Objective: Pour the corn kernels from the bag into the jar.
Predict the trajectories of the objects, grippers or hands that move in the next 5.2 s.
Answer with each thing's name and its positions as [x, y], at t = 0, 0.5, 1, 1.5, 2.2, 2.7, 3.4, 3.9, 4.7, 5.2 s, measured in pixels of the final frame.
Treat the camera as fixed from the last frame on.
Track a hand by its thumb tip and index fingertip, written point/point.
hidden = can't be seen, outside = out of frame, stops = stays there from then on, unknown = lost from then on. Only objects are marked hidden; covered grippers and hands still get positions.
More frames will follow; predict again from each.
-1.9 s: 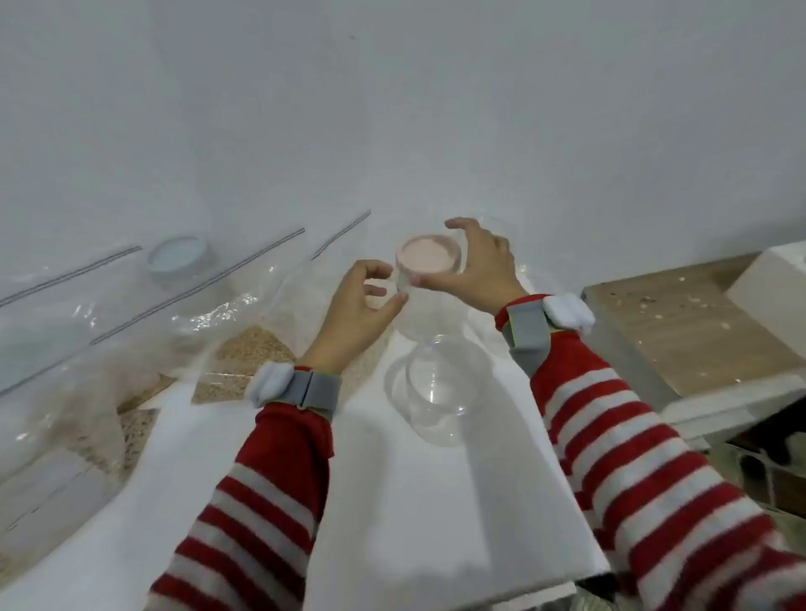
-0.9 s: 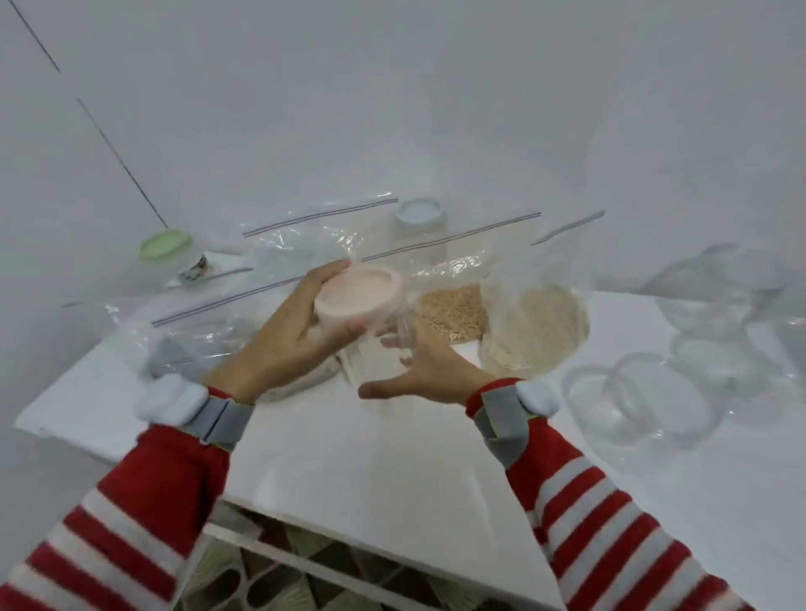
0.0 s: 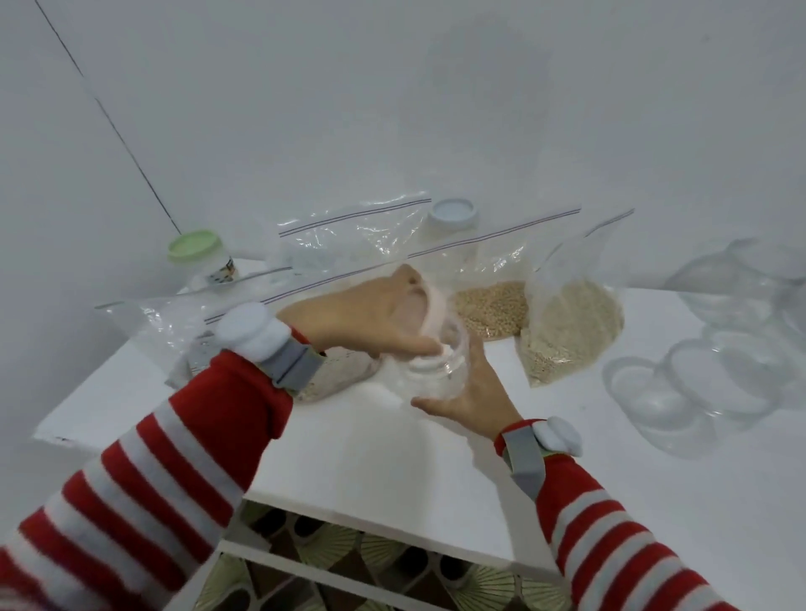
clear plastic jar: [435, 362] [456, 342] [453, 337] [453, 337] [453, 337] [453, 337] [457, 349] [438, 353] stops
pink jar lid: [421, 314] [399, 392] [390, 395] stops
zip bag of corn kernels: [359, 246] [359, 246] [359, 246] [359, 246] [352, 251] [329, 87] [669, 285] [589, 374] [619, 389] [612, 396]
labelled zip bag of pale grains: [330, 353] [330, 353] [330, 353] [330, 353] [330, 353] [321, 318] [351, 344] stops
left hand: [435, 352]/[432, 285] [425, 411]/[384, 383] [382, 286]/[362, 281] [332, 225]/[314, 197] [306, 217]/[288, 193] [291, 259]/[294, 268] [486, 345]/[437, 285] [465, 349]/[409, 293] [622, 399]/[578, 399] [574, 425]/[591, 430]
right hand: [413, 400]/[448, 320] [427, 380]/[478, 316] [463, 224]/[488, 189] [379, 214]/[371, 183] [365, 202]/[371, 205] outside [628, 146]/[623, 167] [578, 289]/[585, 329] [610, 389]/[598, 397] [594, 413]/[584, 413]

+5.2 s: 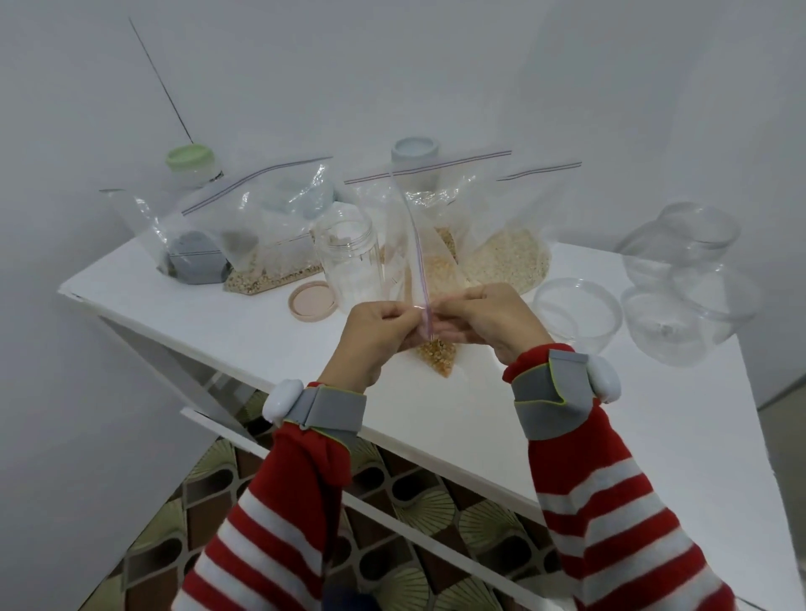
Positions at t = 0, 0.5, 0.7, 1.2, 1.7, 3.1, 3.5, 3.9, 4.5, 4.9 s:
zip bag of corn kernels: [424, 283] [429, 283] [429, 283] [430, 283] [427, 282] [407, 240] [375, 107] [433, 114] [427, 126] [420, 124]
left hand: [420, 320]/[429, 324] [429, 321]/[433, 328] [437, 324]/[434, 326] [430, 326]/[432, 333] [422, 321]/[421, 326] [424, 116]/[406, 135] outside/[348, 1] [376, 71]/[380, 86] [361, 109]/[368, 117] [352, 110]/[363, 119]
right hand: [435, 311]/[434, 313] [444, 318]/[442, 325] [442, 327]/[439, 328] [438, 323]/[434, 328] [439, 313]/[442, 319] [455, 243]/[403, 259] [490, 128]/[443, 130] [512, 121]/[501, 132] [500, 114]/[513, 116] [500, 100]/[508, 109]

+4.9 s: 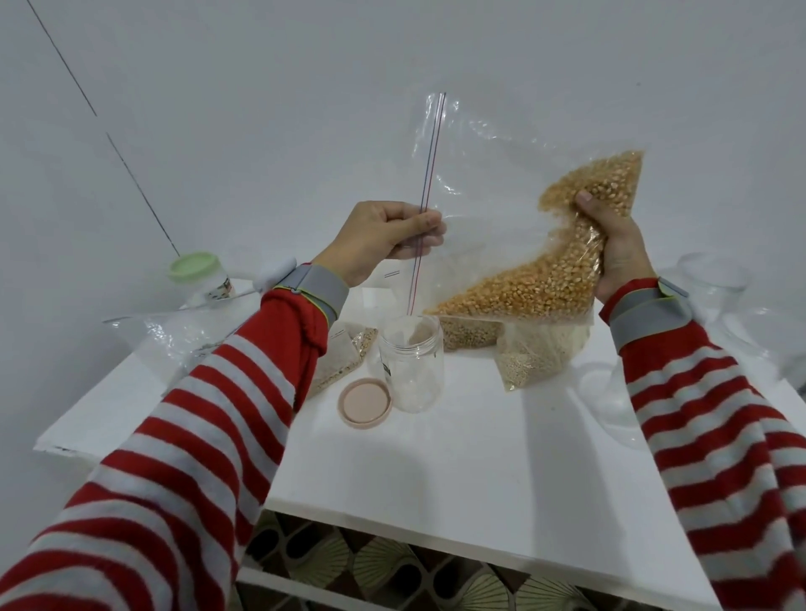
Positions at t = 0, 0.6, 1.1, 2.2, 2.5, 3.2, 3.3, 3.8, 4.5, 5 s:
zip bag of corn kernels: [519, 229] [514, 240] [515, 237] [492, 224] [482, 228] [466, 228] [466, 227] [452, 227] [439, 237] [438, 242]
left hand: [433, 219]/[435, 224] [428, 232]/[432, 234] [429, 238]/[431, 239] [410, 234]/[414, 234] [405, 244]/[409, 244] [396, 251]/[399, 249] [393, 250]/[397, 248] [385, 259]/[390, 257] [378, 271]/[384, 268] [380, 260]/[382, 266]
right hand: [574, 197]/[565, 200] [570, 198]/[554, 207] [606, 177]/[576, 186] [572, 134]/[564, 147] [554, 141]/[551, 152] [531, 131]/[530, 142] [527, 128]/[525, 138] [508, 119]/[504, 129] [489, 123]/[484, 142] [483, 126]/[480, 146]

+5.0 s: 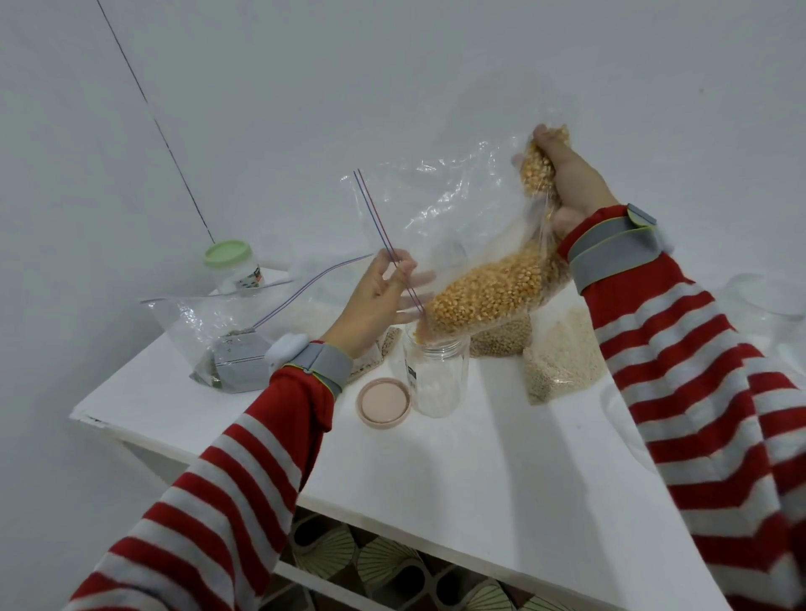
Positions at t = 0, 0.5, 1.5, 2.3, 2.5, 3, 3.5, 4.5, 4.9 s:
zip bag of corn kernels: [472, 246] [470, 258] [507, 329] [513, 361] [512, 363] [535, 325] [526, 325] [532, 325] [523, 324]
left hand: [411, 260]/[413, 267] [421, 309]/[426, 309] [439, 325]/[429, 331] [440, 328]/[439, 330] [431, 327]/[443, 334] [443, 300]/[445, 315] [442, 300]/[444, 313] stops
right hand: [530, 128]/[524, 149] [527, 150]/[516, 167] [574, 262]/[552, 286] [529, 384]/[521, 373] [511, 384]/[509, 368] [574, 345]/[579, 339] [611, 304]/[607, 302] [609, 328]/[596, 329] [617, 311]/[610, 300]

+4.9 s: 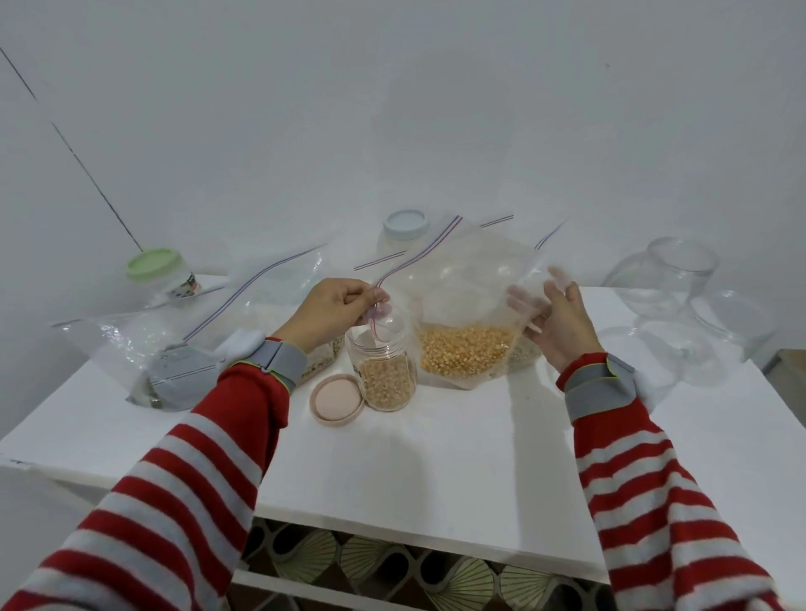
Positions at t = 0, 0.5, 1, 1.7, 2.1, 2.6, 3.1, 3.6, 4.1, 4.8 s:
zip bag of corn kernels: [463, 306] [470, 303] [469, 283] [463, 236] [456, 245] [457, 233] [446, 210] [443, 210] [437, 210] [428, 207]
left hand: [379, 289]/[387, 298] [396, 313]/[393, 307] [376, 297]/[375, 290] [374, 278]/[382, 280] [379, 297]/[382, 298] [374, 287]/[382, 287] [369, 286]/[378, 294] [367, 289]/[370, 290] [364, 290]/[365, 293] [362, 294]/[364, 297]
right hand: [549, 283]/[542, 274] [521, 320]/[517, 324] [550, 252]/[541, 262] [562, 164]/[544, 181] [551, 162]/[533, 182] [562, 124]/[541, 142] [562, 100]/[541, 124] [557, 97]/[537, 118] [546, 94]/[542, 106] [532, 88]/[528, 92]

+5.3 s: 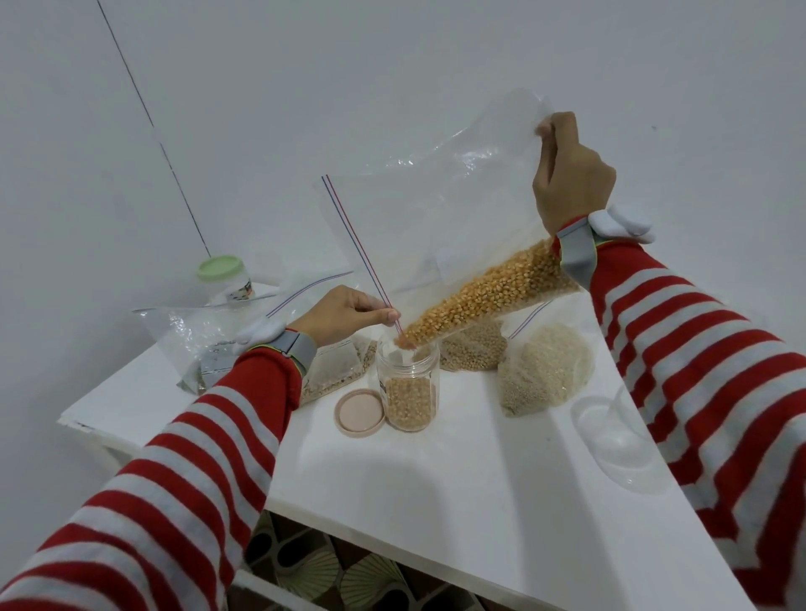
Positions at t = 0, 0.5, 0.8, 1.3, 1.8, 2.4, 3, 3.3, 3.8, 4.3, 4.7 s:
left hand: [397, 315]/[398, 317] [396, 317]/[396, 322] [396, 318]/[396, 322] [399, 324]/[399, 325] [405, 326]/[399, 334] [405, 324]/[408, 328] stops
right hand: [555, 124]/[553, 133] [547, 123]/[543, 132] [547, 122]/[546, 131] [551, 133]/[550, 141] [545, 132]/[546, 137] [546, 111]/[544, 121] [543, 112]/[542, 120] [543, 108]/[544, 119] [542, 111]/[543, 121] [541, 108]/[542, 121] [536, 103]/[536, 117]

